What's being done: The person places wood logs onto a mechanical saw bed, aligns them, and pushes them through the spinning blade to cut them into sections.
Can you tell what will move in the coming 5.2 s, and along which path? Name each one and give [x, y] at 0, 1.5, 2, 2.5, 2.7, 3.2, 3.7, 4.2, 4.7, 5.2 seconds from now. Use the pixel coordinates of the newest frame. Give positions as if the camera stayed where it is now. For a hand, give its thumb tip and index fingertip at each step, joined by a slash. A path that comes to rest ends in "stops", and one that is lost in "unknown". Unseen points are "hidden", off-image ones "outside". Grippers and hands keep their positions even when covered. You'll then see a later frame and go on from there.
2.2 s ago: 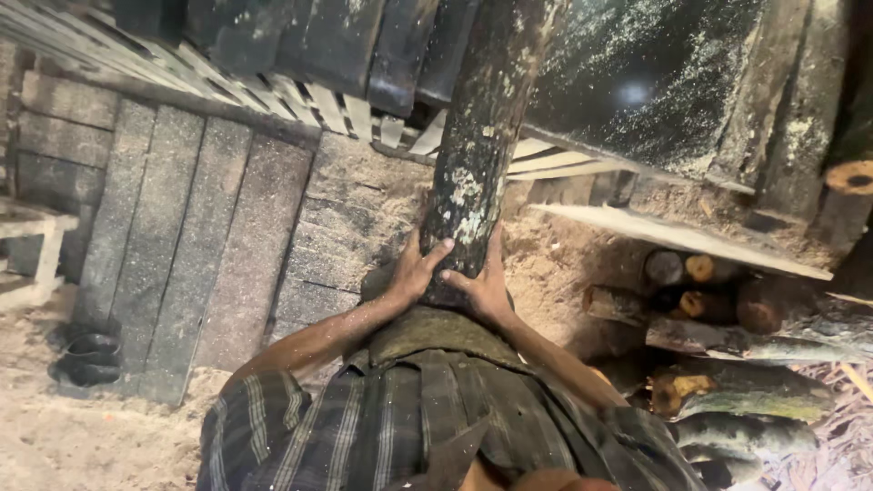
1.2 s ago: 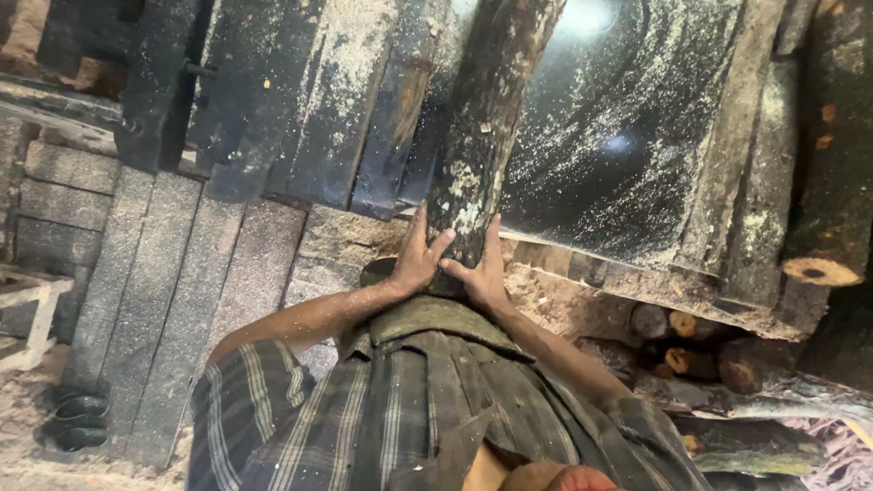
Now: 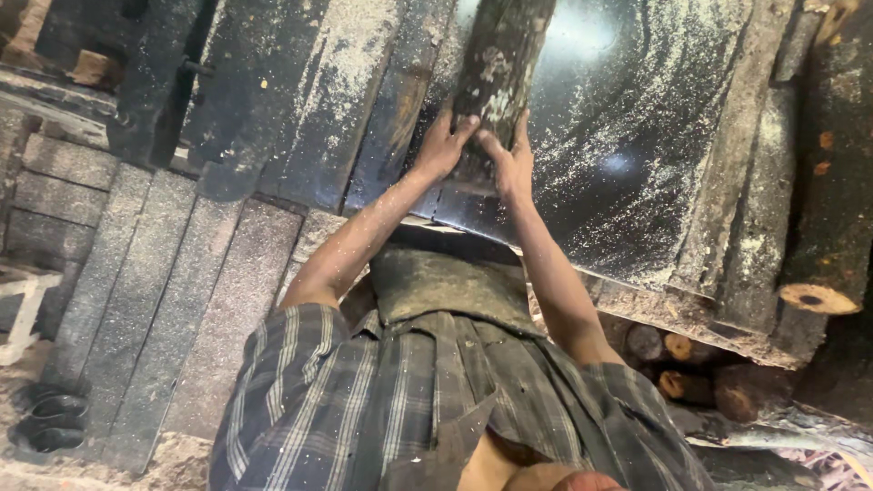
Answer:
dark log with white lichen: [499, 79] [572, 16] [522, 179] [480, 219] [486, 205] [495, 148] [487, 101] [480, 106] [481, 99] [490, 72]
left hand: [472, 120]/[460, 100] [359, 117]/[340, 91] [470, 272]/[454, 247] [427, 350]/[420, 312] [436, 337]/[428, 291] [465, 297]/[436, 225] [467, 202]/[441, 141] [440, 232]/[429, 179] [435, 206]/[429, 169] [468, 103]/[464, 68]
right hand: [484, 137]/[529, 108] [629, 59]/[656, 59] [478, 228]/[547, 187] [419, 317]/[481, 264] [431, 297]/[489, 252] [441, 247]/[498, 206] [459, 224]/[490, 167] [463, 230]/[489, 193] [472, 213]/[489, 183] [492, 142]/[505, 130]

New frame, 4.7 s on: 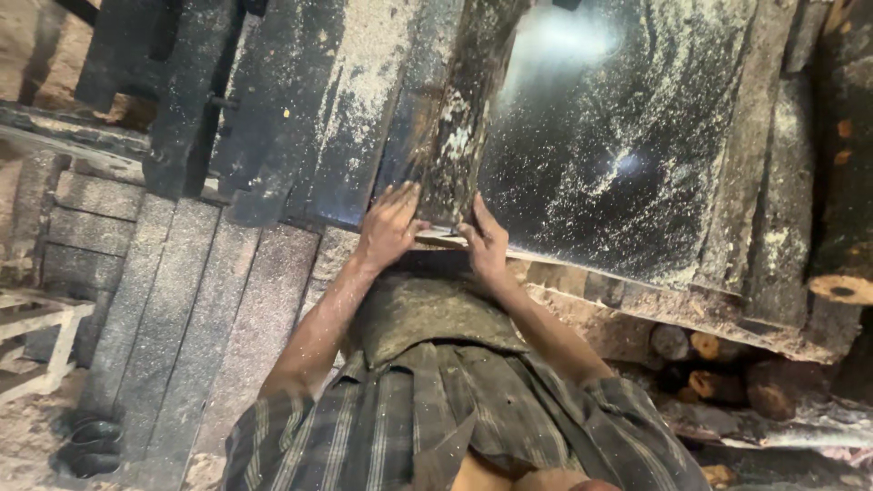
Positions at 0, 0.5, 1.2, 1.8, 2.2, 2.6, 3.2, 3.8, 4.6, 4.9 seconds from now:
dark log with white lichen: [464, 112] [473, 83] hidden hidden hidden hidden hidden hidden hidden hidden
curved log with orange knots: [846, 157] [846, 157] outside outside [738, 151] [713, 141] [620, 276] [572, 327] [571, 338] [566, 324]
left hand: [423, 224]/[415, 188] [450, 118]/[443, 85] [426, 216]/[413, 182] [705, 242]/[711, 213] [717, 192]/[689, 121] [662, 189]/[634, 127] [537, 324]/[547, 319] [509, 452]/[501, 376] [510, 466]/[512, 394] [506, 457]/[510, 393]
right hand: [462, 226]/[477, 196] [478, 154]/[490, 140] [862, 316]/outside [746, 292]/[809, 296] [792, 194]/[790, 181] [683, 164]/[681, 146] [557, 381]/[581, 313] [515, 439]/[552, 362] [512, 447]/[551, 371] [510, 438]/[551, 362]

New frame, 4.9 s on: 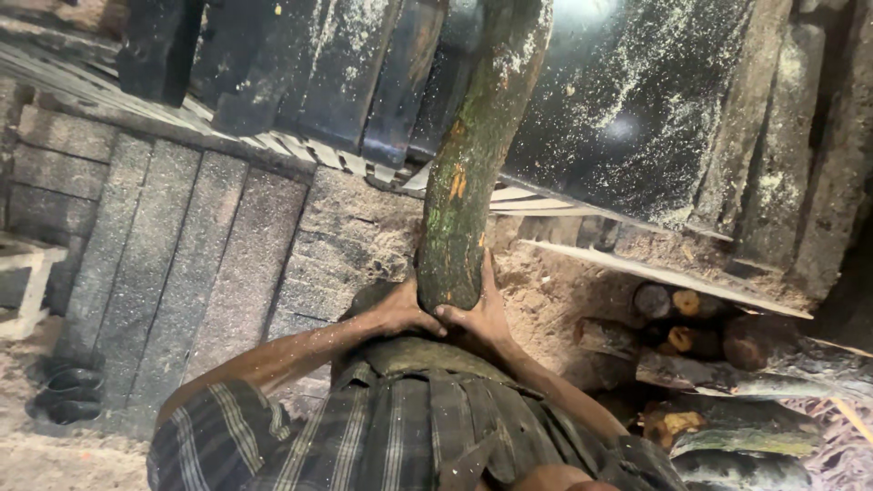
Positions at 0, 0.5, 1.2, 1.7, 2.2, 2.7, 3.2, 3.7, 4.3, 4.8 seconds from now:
curved log with orange knots: [475, 150] [474, 112] [481, 37] outside outside outside outside outside [616, 59] [565, 165]
left hand: [439, 333]/[449, 281] [443, 287]/[454, 245] [451, 205]/[458, 165] [452, 156]/[458, 124] [460, 105]/[462, 76] [481, 43]/[473, 30] [475, 66]/[459, 41] [447, 108]/[435, 81] [456, 203]/[451, 174] [506, 235]/[524, 249]
right hand: [442, 311]/[488, 246] [446, 264]/[488, 202] [454, 180]/[496, 123] [455, 129]/[496, 71] [465, 76]/[508, 21] [492, 6]/outside outside [468, 160]/[453, 140] [591, 67]/[624, 39] [511, 259]/[572, 219]

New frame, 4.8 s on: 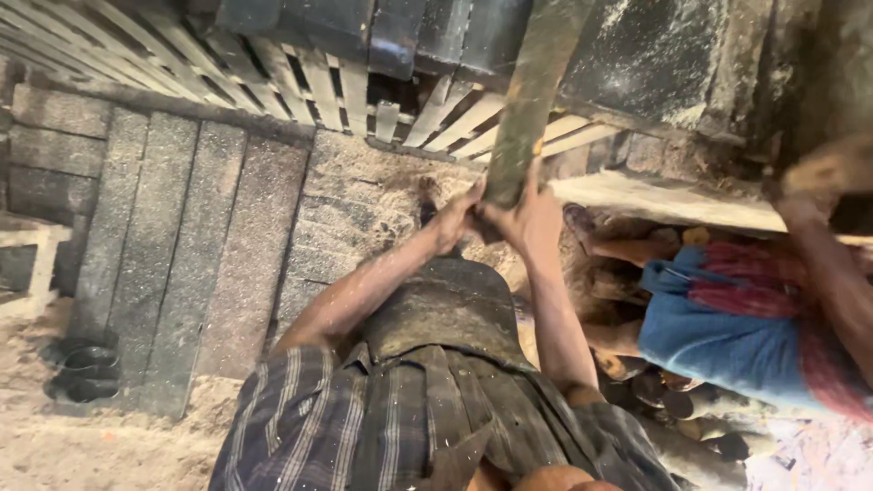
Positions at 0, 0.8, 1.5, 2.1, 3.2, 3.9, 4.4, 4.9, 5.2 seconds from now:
curved log with orange knots: [529, 102] [470, 122] [468, 72] outside outside outside outside outside [478, 106]
left hand: [476, 182]/[498, 197] [442, 248]/[420, 211] [441, 207]/[420, 173] [438, 115]/[424, 87] outside [431, 6]/outside [432, 107]/[397, 60] [434, 196]/[420, 168] [418, 214]/[434, 211]
right hand: [484, 206]/[542, 158] [440, 277]/[485, 213] [439, 238]/[483, 180] [439, 150]/[479, 88] outside outside outside [533, 32]/[518, 2] [437, 188]/[496, 133]

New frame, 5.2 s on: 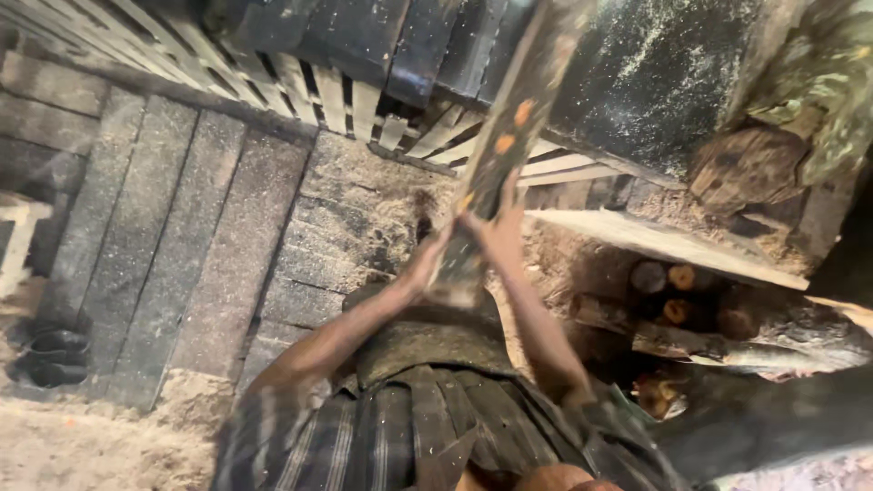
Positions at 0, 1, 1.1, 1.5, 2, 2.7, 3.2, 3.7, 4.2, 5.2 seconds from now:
curved log with orange knots: [507, 143] [482, 112] [481, 100] [489, 52] [488, 19] outside outside outside outside hidden
thick mossy log: [791, 116] [791, 116] [791, 116] [791, 116] [791, 116] [791, 116] [791, 116] [791, 116] outside [836, 120]
left hand: [439, 238]/[454, 237] [451, 255]/[424, 204] [453, 237]/[427, 189] [459, 163]/[439, 127] [465, 87]/[449, 62] outside [474, 145]/[450, 95] [826, 251]/[862, 212] [833, 236]/[849, 206] [752, 161]/[764, 153]
right hand: [464, 215]/[524, 169] [450, 204]/[488, 162] [454, 216]/[485, 165] [474, 209]/[486, 135] [484, 142]/[491, 73] [561, 176]/[568, 167] [701, 267]/[706, 265] outside outside outside

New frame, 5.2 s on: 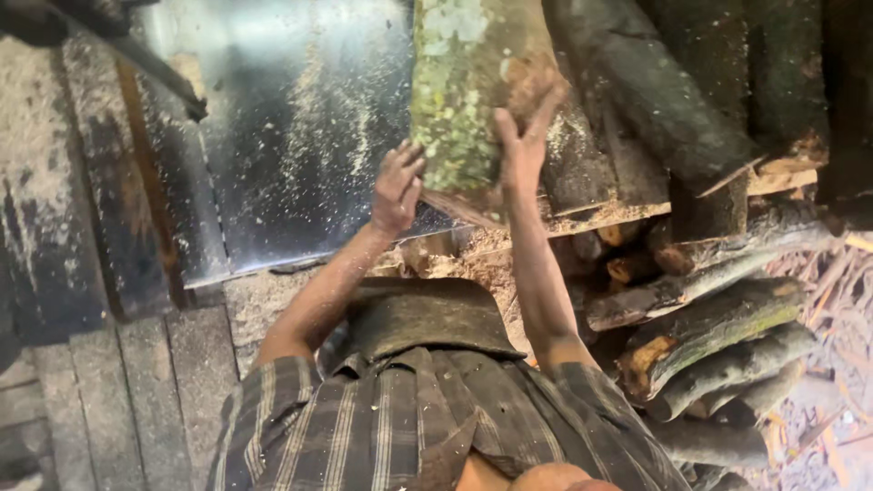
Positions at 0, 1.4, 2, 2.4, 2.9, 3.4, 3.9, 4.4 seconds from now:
thick mossy log: [477, 95] [294, 225] [281, 185] [287, 196] [293, 213] [320, 236] [288, 295] [238, 305]
dark narrow plank: [116, 191] [116, 191] [61, 276] outside outside stops
left hand: [416, 175]/[422, 162] [239, 342]/[216, 315] [118, 400]/[150, 372] [104, 438]/[67, 400] [168, 300]/[111, 273] [261, 350]/[288, 310] [252, 369]/[303, 348] [194, 368]/[259, 341]
right hand: [504, 116]/[561, 92] [301, 355]/[356, 310] [309, 340]/[340, 295] [346, 300]/[315, 306] [308, 311]/[291, 313] [329, 335]/[341, 320] [316, 441]/[337, 351] [306, 413]/[319, 354]

